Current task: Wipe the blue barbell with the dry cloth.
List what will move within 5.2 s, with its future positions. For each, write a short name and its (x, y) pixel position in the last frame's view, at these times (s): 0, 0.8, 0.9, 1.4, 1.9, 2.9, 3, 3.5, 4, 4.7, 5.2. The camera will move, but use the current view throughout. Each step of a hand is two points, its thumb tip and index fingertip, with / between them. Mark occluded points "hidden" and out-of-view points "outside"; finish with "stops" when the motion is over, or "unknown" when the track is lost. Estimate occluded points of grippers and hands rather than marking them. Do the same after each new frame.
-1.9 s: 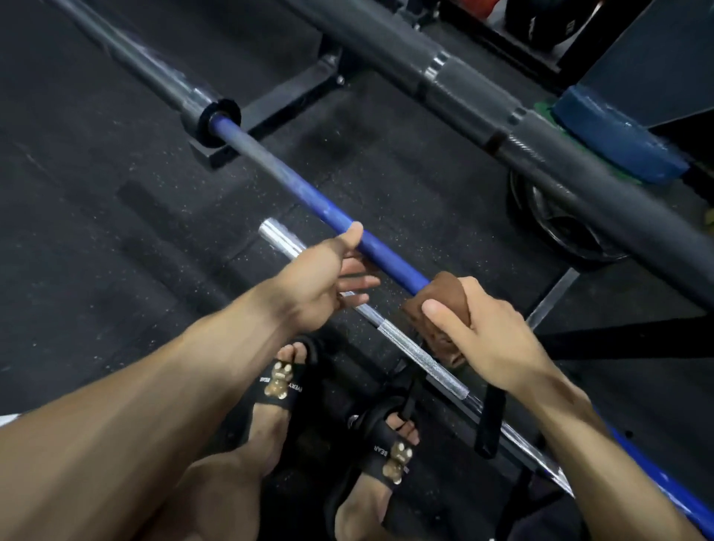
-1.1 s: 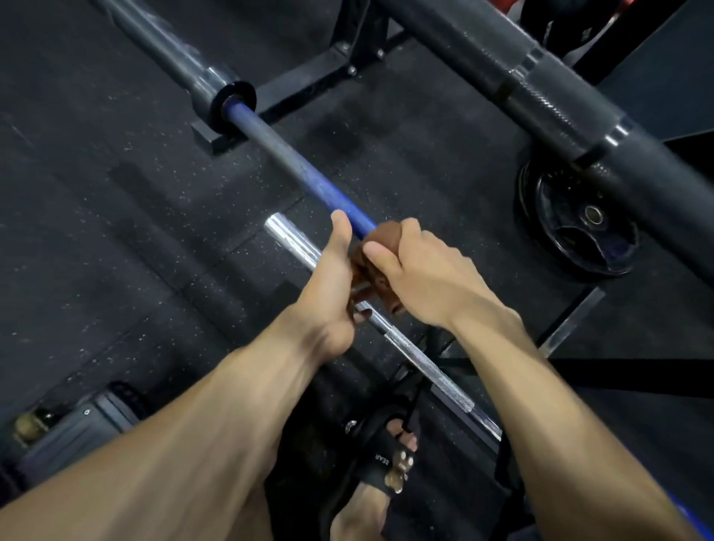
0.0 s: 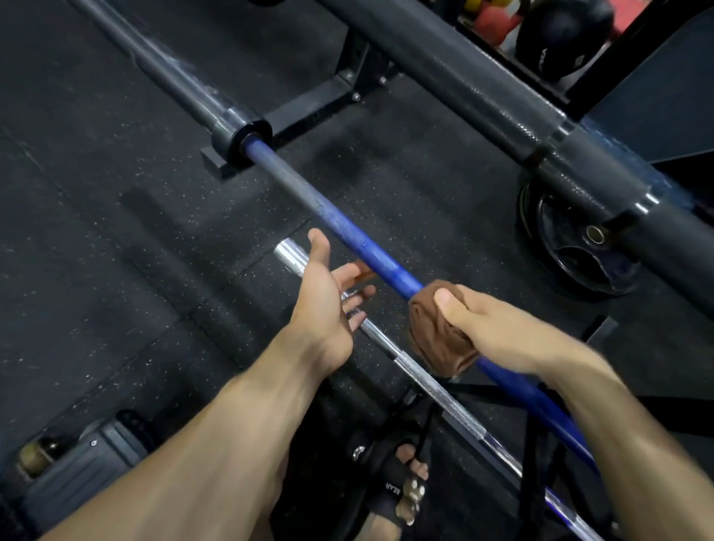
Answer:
brown cloth: (440, 327) (378, 267) (393, 282) (397, 280) (406, 287) (397, 281) (389, 264) (439, 311) (437, 306) (427, 303) (356, 240)
left hand: (315, 231)/(374, 263) (324, 225)/(379, 261) (315, 228)/(375, 261) (311, 233)/(375, 261) (308, 236)/(375, 264) (317, 227)/(391, 268) (321, 225)/(393, 267) (322, 225)/(380, 269) (320, 222)/(386, 267) (313, 218)/(371, 263) (323, 223)/(379, 260)
right hand: (431, 289)/(437, 321) (381, 228)/(398, 254) (396, 253)/(415, 274) (402, 268)/(428, 277) (411, 277)/(437, 283) (407, 259)/(426, 270) (396, 245)/(415, 251) (443, 297)/(466, 305) (436, 297)/(457, 304) (432, 282)/(445, 300) (362, 210)/(375, 219)

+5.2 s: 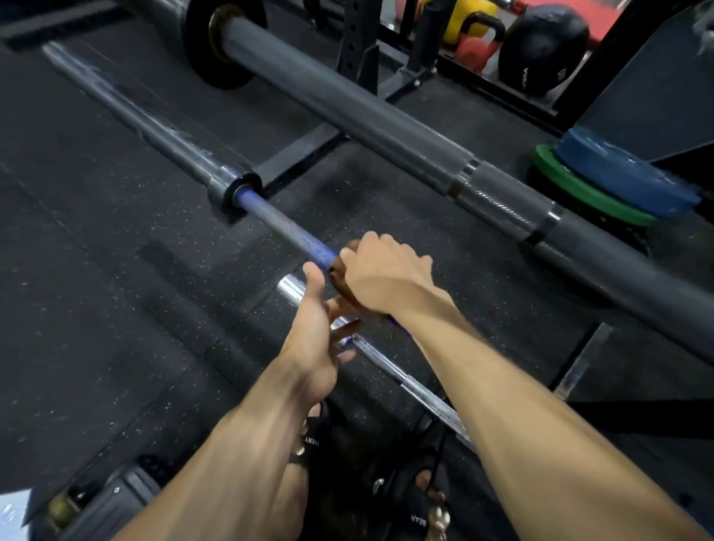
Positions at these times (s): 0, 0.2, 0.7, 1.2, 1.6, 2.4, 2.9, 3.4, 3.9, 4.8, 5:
brown cloth: (345, 274) (408, 324) (388, 299) (334, 253) (450, 346) (412, 321) (394, 322) (389, 308) (382, 309) (381, 322) (342, 278)
left hand: (310, 263)/(369, 291) (308, 262)/(366, 292) (307, 263)/(374, 293) (309, 265)/(365, 291) (305, 263)/(371, 298) (310, 259)/(364, 297) (320, 256)/(376, 298) (333, 256)/(376, 301) (317, 270)/(358, 314) (283, 272)/(323, 302) (284, 273)/(322, 302)
right hand: (346, 247)/(362, 252) (395, 286)/(415, 304) (380, 290)/(401, 284) (332, 248)/(349, 243) (436, 367)/(467, 345) (399, 338)/(420, 316) (398, 282)/(407, 305) (380, 301)/(403, 306) (372, 325)/(398, 295) (356, 311)/(374, 305) (353, 300)/(361, 267)

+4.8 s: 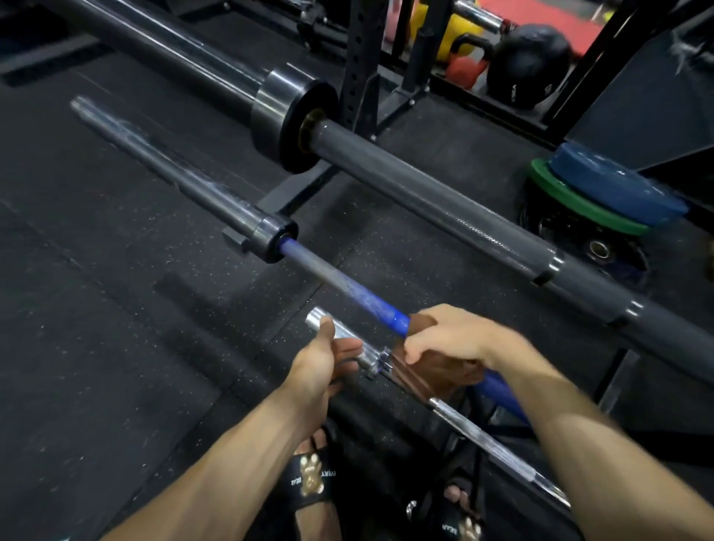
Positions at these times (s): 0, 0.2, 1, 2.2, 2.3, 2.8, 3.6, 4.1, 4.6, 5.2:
brown cloth: (427, 363) (381, 318) (388, 318) (568, 419) (600, 442) (619, 466) (538, 421) (513, 400) (534, 415) (459, 360)
left hand: (326, 317)/(363, 342) (326, 317)/(362, 342) (323, 316)/(358, 337) (404, 503)/outside (435, 532)/outside (439, 459)/(430, 468) (398, 351)/(398, 300) (394, 338)/(401, 304) (397, 328)/(405, 307) (389, 323)/(408, 310)
right hand: (403, 354)/(417, 345) (393, 339)/(400, 308) (377, 333)/(393, 320) (561, 458)/(561, 410) (585, 479)/(588, 422) (616, 504)/(623, 449) (536, 470)/(536, 396) (494, 411)/(515, 362) (513, 439)/(547, 400) (447, 379)/(474, 358)

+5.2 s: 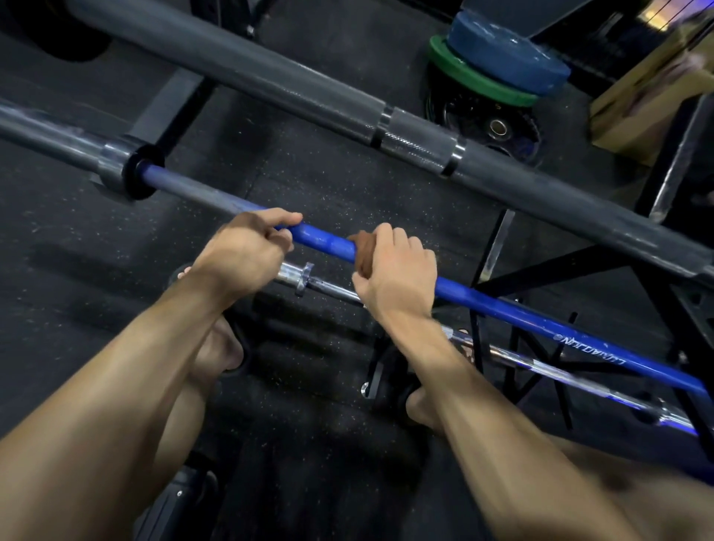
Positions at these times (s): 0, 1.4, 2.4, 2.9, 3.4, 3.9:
brown cloth: (364, 253) (207, 197) (260, 215) (239, 195) (222, 179) (191, 177)
left hand: (285, 233)/(303, 217) (148, 202)/(181, 194) (145, 189)/(180, 182) (156, 190)/(182, 186) (157, 183)/(187, 188) (157, 183)/(183, 188)
right hand: (357, 274)/(377, 248) (197, 194)/(235, 193) (245, 187)/(274, 201) (228, 182)/(250, 184) (215, 172)/(235, 174) (184, 172)/(204, 170)

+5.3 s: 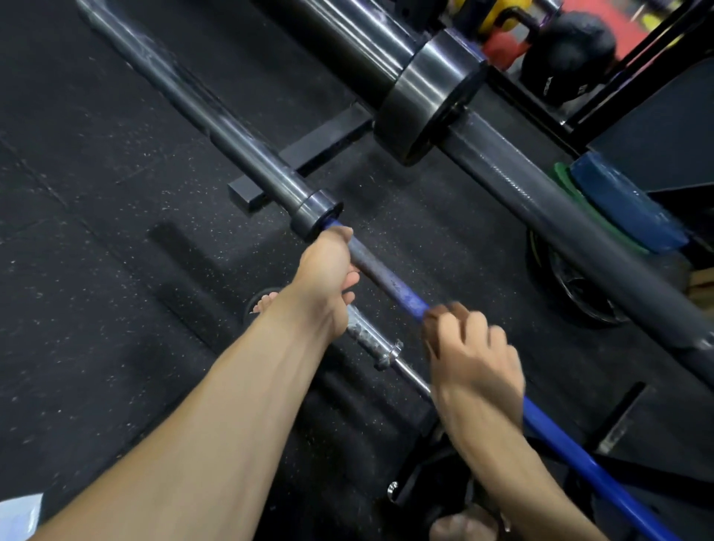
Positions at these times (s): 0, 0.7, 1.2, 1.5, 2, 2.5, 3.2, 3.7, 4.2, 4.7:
brown cloth: (442, 318) (421, 302) (405, 290) (396, 283) (405, 299) (330, 230) (343, 249) (333, 194) (318, 189) (342, 205)
left hand: (347, 231)/(354, 249) (352, 234)/(358, 251) (347, 236)/(358, 252) (345, 235)/(357, 252) (293, 235)/(314, 235) (287, 227)/(301, 236) (282, 228)/(296, 232) (291, 232)/(299, 234) (295, 211)/(307, 237) (298, 206)/(301, 234)
right hand: (454, 340)/(453, 328) (431, 324)/(427, 311) (417, 315)/(413, 295) (393, 285)/(411, 279) (399, 314)/(415, 279) (317, 231)/(349, 223) (357, 192)/(347, 224) (339, 154)/(322, 172) (327, 171)/(314, 177) (327, 168)/(330, 200)

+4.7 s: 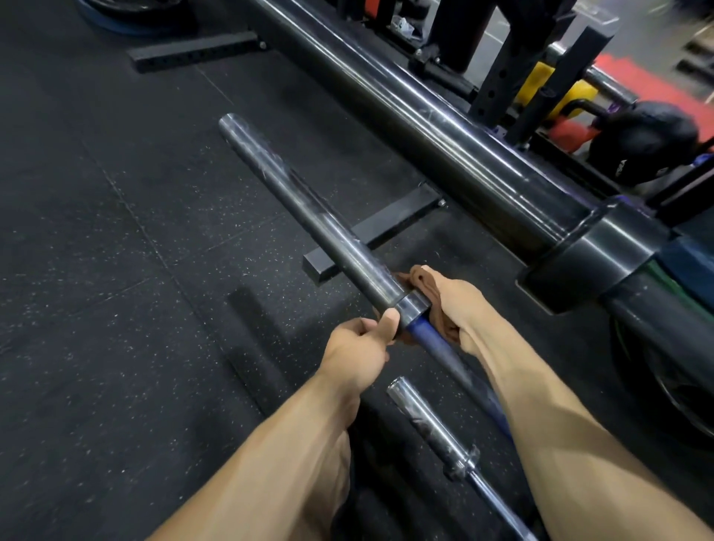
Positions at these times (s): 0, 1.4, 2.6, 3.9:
brown cloth: (427, 299) (426, 292) (421, 280) (417, 290)
left hand: (391, 305)/(389, 331) (395, 314)/(388, 321) (402, 309)/(389, 319) (414, 298)/(405, 322)
right hand: (417, 264)/(413, 292) (426, 262)/(415, 289) (409, 252)/(423, 262) (424, 256)/(420, 277)

